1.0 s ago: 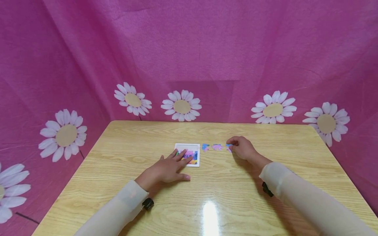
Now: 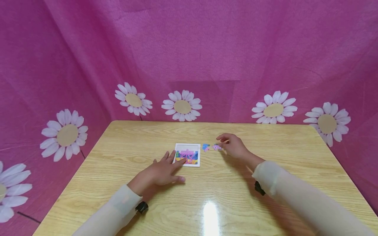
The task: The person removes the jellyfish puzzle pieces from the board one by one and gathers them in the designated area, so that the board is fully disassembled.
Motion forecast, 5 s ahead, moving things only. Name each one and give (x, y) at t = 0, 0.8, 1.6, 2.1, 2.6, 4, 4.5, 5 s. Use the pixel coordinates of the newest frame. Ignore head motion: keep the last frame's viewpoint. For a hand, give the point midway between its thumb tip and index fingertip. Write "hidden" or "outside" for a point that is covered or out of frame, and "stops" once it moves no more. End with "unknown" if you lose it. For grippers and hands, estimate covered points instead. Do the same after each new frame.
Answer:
right hand: (219, 141) (201, 146) (187, 150) stops

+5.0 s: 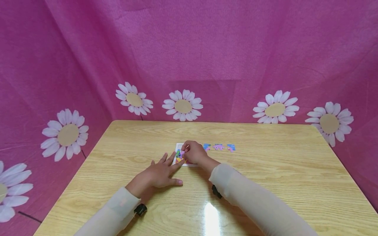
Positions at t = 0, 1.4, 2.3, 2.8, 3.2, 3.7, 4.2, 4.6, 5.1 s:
green and pink edge puzzle piece: (180, 153) (188, 153) (203, 155) (206, 156) stops
right hand: (186, 152) (193, 149) (207, 152) (211, 153) (211, 153) (210, 152) (204, 149) (195, 150) (193, 152)

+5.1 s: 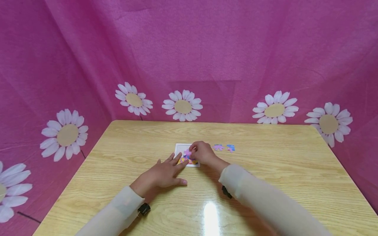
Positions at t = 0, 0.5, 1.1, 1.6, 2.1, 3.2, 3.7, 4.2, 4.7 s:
pink cross-shaped puzzle piece: (187, 154) (187, 155) (187, 153) (187, 152) (188, 151) (200, 152) (208, 152) (216, 153) (218, 155)
right hand: (193, 152) (192, 153) (192, 151) (192, 150) (193, 149) (204, 149) (212, 150) (219, 151) (222, 153)

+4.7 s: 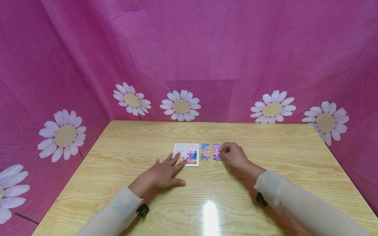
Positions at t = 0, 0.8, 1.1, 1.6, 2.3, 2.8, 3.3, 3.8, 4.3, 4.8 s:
right hand: (220, 152) (221, 154) (220, 153) (217, 152) (204, 150) (198, 150) (196, 151) stops

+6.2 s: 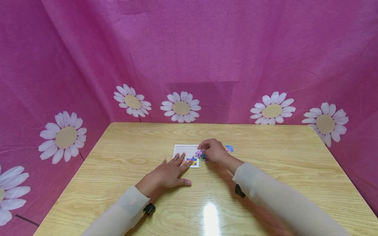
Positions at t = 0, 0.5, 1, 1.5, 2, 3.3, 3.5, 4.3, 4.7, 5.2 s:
pink and dark blue edge puzzle piece: (200, 153) (208, 154) (219, 154) (229, 157) (230, 158) stops
right hand: (202, 149) (210, 149) (220, 150) (229, 153) (231, 155) (231, 154) (231, 154) (228, 152) (218, 150) (203, 151)

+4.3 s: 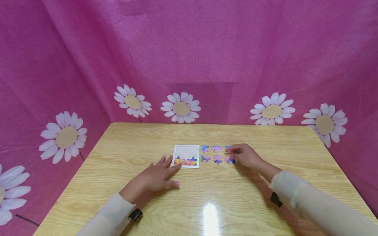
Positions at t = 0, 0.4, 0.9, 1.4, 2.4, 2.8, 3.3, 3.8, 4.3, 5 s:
yellow and orange corner puzzle piece: (178, 161) (178, 161) (178, 161) (178, 161) (178, 161) (177, 160) (177, 160) (178, 159) (184, 159) (197, 163)
right hand: (228, 152) (218, 150) (203, 151) (190, 156) (184, 161) (183, 159) (183, 157) (183, 155) (189, 156) (202, 160)

